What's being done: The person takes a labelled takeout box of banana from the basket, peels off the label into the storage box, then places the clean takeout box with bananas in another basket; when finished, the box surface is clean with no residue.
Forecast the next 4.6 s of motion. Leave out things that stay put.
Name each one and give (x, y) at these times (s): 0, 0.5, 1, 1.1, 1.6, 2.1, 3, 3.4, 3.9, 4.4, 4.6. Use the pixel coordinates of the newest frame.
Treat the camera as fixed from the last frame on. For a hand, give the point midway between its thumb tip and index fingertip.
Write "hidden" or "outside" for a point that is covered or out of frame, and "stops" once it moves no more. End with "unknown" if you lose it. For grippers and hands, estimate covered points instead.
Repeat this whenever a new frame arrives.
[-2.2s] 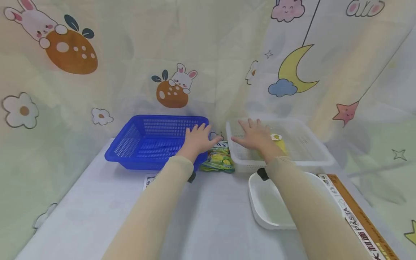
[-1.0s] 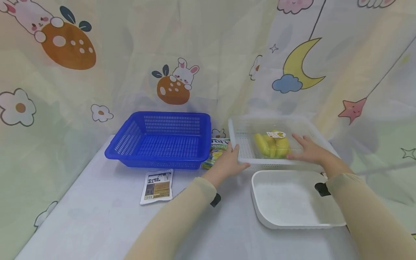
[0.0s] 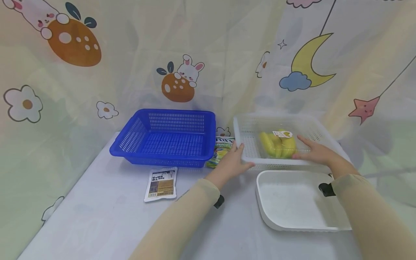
clear plastic box of bananas: (278, 144) (280, 142) (282, 141) (282, 140) (283, 133) (275, 128) (249, 141) (249, 147) (241, 156) (230, 166) (228, 171)
white banana label sticker: (282, 134) (284, 132) (286, 131) (286, 129) (288, 121) (280, 115) (255, 128) (253, 132) (244, 142) (233, 152) (230, 157)

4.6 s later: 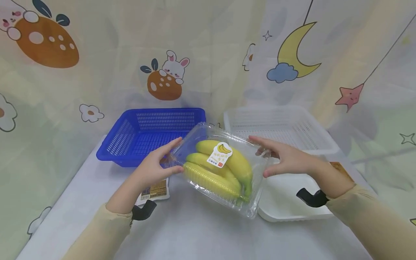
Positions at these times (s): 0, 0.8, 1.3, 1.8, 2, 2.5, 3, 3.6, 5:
clear plastic box of bananas: (219, 170) (206, 191) (207, 197) (207, 197) (208, 196) (206, 195) stops
white banana label sticker: (220, 155) (208, 180) (207, 188) stops
left hand: (184, 153) (176, 190) (177, 202) (178, 202) (179, 202) (178, 201) (179, 201) (179, 202) (195, 187)
right hand: (257, 155) (237, 167) (232, 171) (226, 170) (226, 170) (223, 172) (224, 172) (227, 171) (214, 187)

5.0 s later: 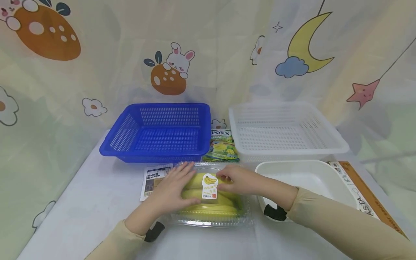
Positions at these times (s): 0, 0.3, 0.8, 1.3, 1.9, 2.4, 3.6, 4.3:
white banana label sticker: (209, 186) (209, 186) (209, 188) (209, 187) (207, 186) (214, 179) (262, 161) (287, 162)
right hand: (219, 186) (218, 185) (216, 187) (213, 184) (212, 180) (220, 174) (271, 158) (298, 161)

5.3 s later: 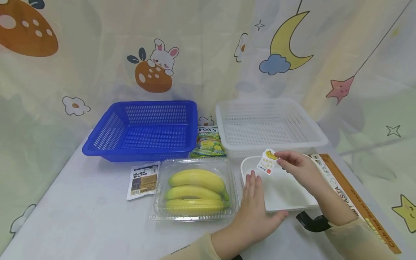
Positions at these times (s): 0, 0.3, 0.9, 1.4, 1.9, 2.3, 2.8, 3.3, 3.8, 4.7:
white banana label sticker: (268, 161) (268, 162) (273, 168) (273, 170) (272, 179) (271, 183) stops
left hand: (275, 195) (270, 195) (263, 193) (261, 193) (261, 194) (261, 194) (261, 194) (262, 194) (276, 195) (199, 181)
right hand: (278, 159) (278, 160) (282, 165) (283, 168) (279, 178) (279, 181) (279, 184) (280, 184) (283, 173) (229, 187)

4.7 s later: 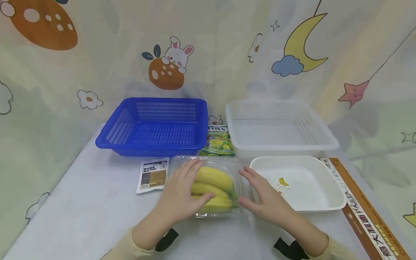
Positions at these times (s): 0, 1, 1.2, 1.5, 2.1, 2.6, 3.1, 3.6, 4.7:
clear plastic box of bananas: (206, 188) (204, 188) (204, 187) (203, 187) (203, 188) (204, 194) (204, 184) (184, 143) (167, 119)
left hand: (210, 178) (185, 188) (183, 189) (181, 189) (180, 190) (180, 193) (175, 185) (155, 141) (143, 116)
right hand: (240, 185) (224, 192) (226, 193) (228, 194) (227, 194) (229, 199) (234, 191) (212, 146) (185, 117)

